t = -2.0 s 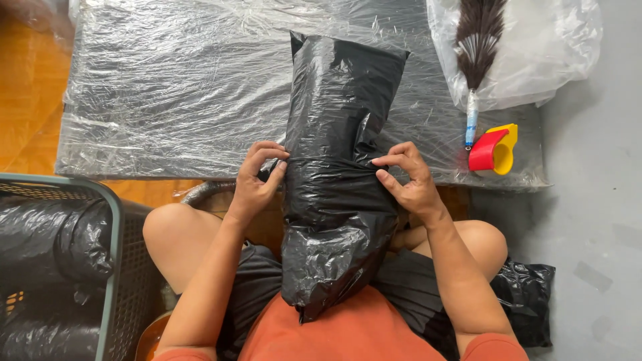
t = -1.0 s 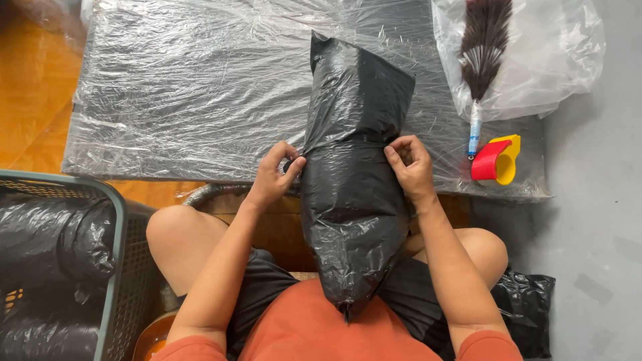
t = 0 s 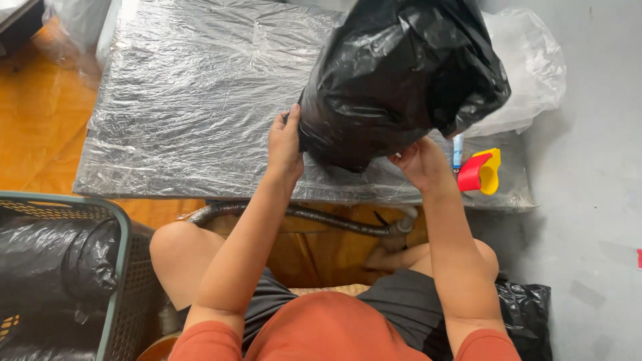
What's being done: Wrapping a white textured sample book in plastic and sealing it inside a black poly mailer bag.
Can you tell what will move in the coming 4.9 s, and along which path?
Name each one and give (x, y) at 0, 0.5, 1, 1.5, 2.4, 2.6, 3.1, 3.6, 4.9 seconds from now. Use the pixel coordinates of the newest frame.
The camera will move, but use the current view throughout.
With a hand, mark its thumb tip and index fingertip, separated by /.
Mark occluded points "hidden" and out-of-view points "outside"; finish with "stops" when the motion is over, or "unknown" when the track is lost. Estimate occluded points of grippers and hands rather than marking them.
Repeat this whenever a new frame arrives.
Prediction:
black poly mailer package: (391, 85) (369, 79) (378, 80) (370, 73) (358, 70) (360, 69) (348, 77) (343, 113) (303, 130)
left hand: (294, 104)/(298, 117) (291, 105)/(293, 121) (292, 99)/(286, 77) (292, 87)/(304, 59) (297, 109)/(298, 80) (301, 113)/(297, 81) (317, 97)/(296, 94) (321, 157)/(316, 136) (349, 201)/(344, 163)
right hand: (414, 124)/(407, 133) (397, 112)/(394, 110) (407, 110)/(401, 97) (391, 129)/(406, 96) (386, 118)/(379, 101) (391, 119)/(386, 102) (382, 106)/(378, 101) (362, 155)/(369, 138) (379, 179)/(383, 163)

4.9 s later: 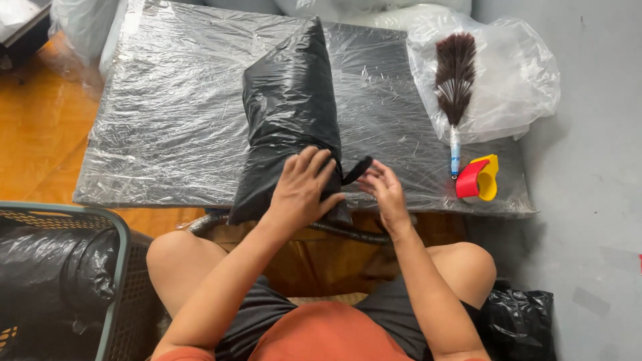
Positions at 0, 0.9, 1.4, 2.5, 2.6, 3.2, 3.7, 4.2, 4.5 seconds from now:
black poly mailer package: (292, 130) (294, 124) (294, 124) (299, 124) (298, 125) (297, 125) (302, 124) (305, 122) (298, 131)
left hand: (340, 198)/(334, 161) (295, 149)/(288, 134) (287, 124)/(283, 110) (309, 129)/(299, 129) (322, 138)/(297, 126) (342, 164)/(320, 137) (310, 148)/(296, 136) (280, 131)/(279, 130) (263, 147)/(264, 143)
right hand: (371, 177)/(374, 160) (336, 137)/(338, 137) (337, 119)/(337, 122) (342, 120)/(330, 119) (336, 122)/(328, 116) (310, 119)/(306, 118) (317, 131)/(316, 131) (355, 138)/(353, 127) (351, 151)/(346, 140)

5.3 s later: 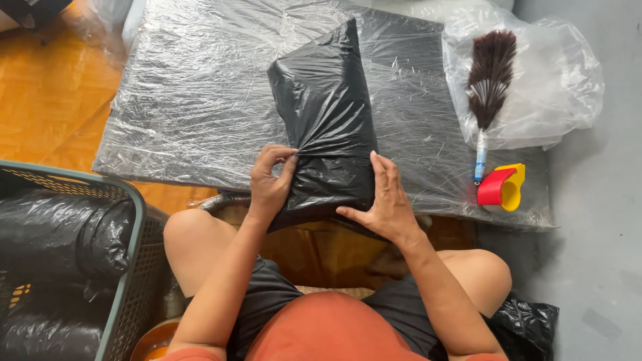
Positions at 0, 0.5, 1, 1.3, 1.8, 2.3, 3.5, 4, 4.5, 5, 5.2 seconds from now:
black poly mailer package: (327, 130) (348, 134) (342, 129) (341, 128) (325, 123) (329, 125) (326, 139) (298, 131) stops
brown feather duster: (488, 102) (488, 102) (488, 102) (488, 102) (488, 102) (488, 102) (488, 102) (488, 102) (492, 99) (439, 69) (320, 158)
left hand: (295, 156)/(297, 151) (337, 149)/(338, 145) (328, 152)/(329, 153) (325, 155)/(324, 156) (310, 162)/(311, 162) (301, 147)/(301, 161) (306, 142)/(277, 126) (318, 180)/(295, 143) (309, 172)/(294, 152) (318, 176)/(304, 162) (321, 182)/(303, 177)
right hand: (337, 213)/(372, 152) (320, 221)/(328, 176) (328, 204)/(320, 170) (319, 203)/(320, 166) (359, 171)/(367, 137) (356, 174)/(367, 157) (352, 158)/(366, 151) (389, 153)/(394, 144) (466, 146)/(494, 139) (441, 137)/(452, 132) (392, 178)/(393, 156)

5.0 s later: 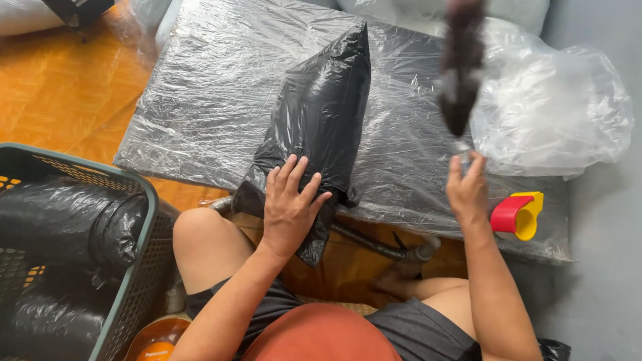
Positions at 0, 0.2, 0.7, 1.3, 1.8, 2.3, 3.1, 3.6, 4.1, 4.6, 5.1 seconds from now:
black poly mailer package: (311, 142) (317, 142) (323, 144) (310, 143) (282, 127) (261, 124) (311, 158) (318, 146) (315, 147) stops
brown feather duster: (459, 92) (334, 172) (448, 106) (343, 145) (369, 129) (288, 135) (301, 91) (327, 152) (402, 124) (409, 101) (413, 128)
left hand: (331, 190)/(318, 175) (333, 196)/(315, 190) (360, 203)/(352, 190) (315, 189)/(302, 166) (257, 174)/(243, 151) (214, 154)/(208, 137) (262, 187)/(264, 185) (327, 220)/(311, 173) (324, 215)/(307, 179) (325, 226)/(294, 172) (255, 194)/(254, 191)
right hand: (457, 160)/(468, 156) (404, 197)/(407, 176) (466, 161)/(477, 146) (399, 194)/(400, 177) (380, 188)/(382, 182) (325, 209)/(329, 192) (324, 173)/(339, 181) (381, 194)/(398, 200) (417, 170)/(425, 185) (423, 165)/(428, 169) (429, 178)/(442, 180)

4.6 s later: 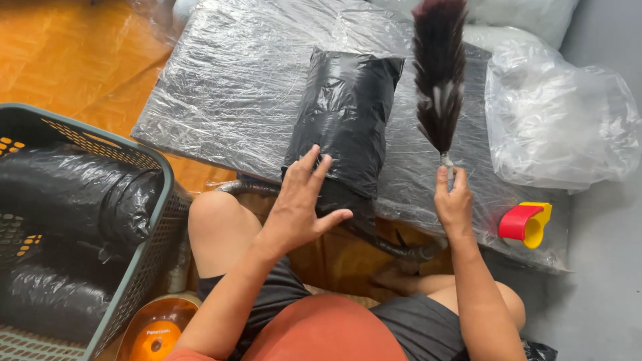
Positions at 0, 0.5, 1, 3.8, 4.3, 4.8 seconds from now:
black poly mailer package: (341, 138) (337, 142) (337, 135) (332, 142) stops
brown feather duster: (439, 103) (432, 131) (427, 126) (429, 131) (429, 127) (369, 134)
left hand: (350, 215)/(327, 158) (283, 177)/(282, 173) (285, 182)/(283, 178) unknown
right hand: (444, 168)/(446, 172) (441, 183)/(452, 185) (404, 189)/(403, 185) (431, 187)/(444, 185) (430, 192)/(445, 177) (386, 206)/(385, 198)

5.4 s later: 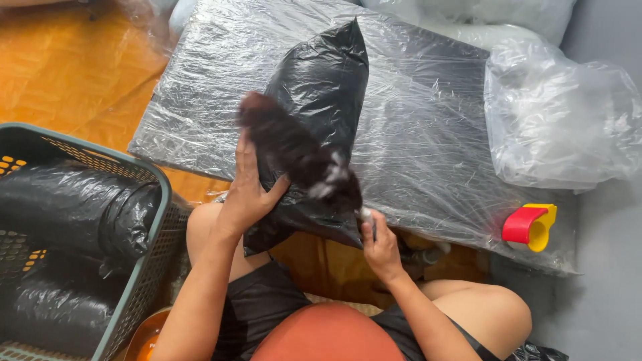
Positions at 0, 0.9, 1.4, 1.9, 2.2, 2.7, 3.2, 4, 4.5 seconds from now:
black poly mailer package: (309, 138) (335, 152) (336, 148) (377, 154) (383, 174) (386, 193) (389, 199) (350, 132) (342, 138)
brown feather duster: (319, 172) (408, 105) (414, 128) (466, 144) (425, 164) (511, 155) (407, 182) (362, 174) (321, 207)
left hand: (291, 178)/(256, 133) (318, 174)/(302, 156) (321, 148)/(301, 145) (375, 209)/(358, 149) (382, 239)/(383, 187) (381, 243)/(396, 214) (381, 245)/(391, 211) (336, 155)/(328, 120) (312, 131)/(304, 137)
right hand: (368, 222)/(367, 213) (437, 174)/(440, 180) (366, 189)/(368, 201) (445, 207)/(429, 221) (451, 249)/(451, 242) (537, 239)/(553, 228) (498, 233)/(504, 221) (403, 249)/(399, 248) (384, 253)/(390, 247)

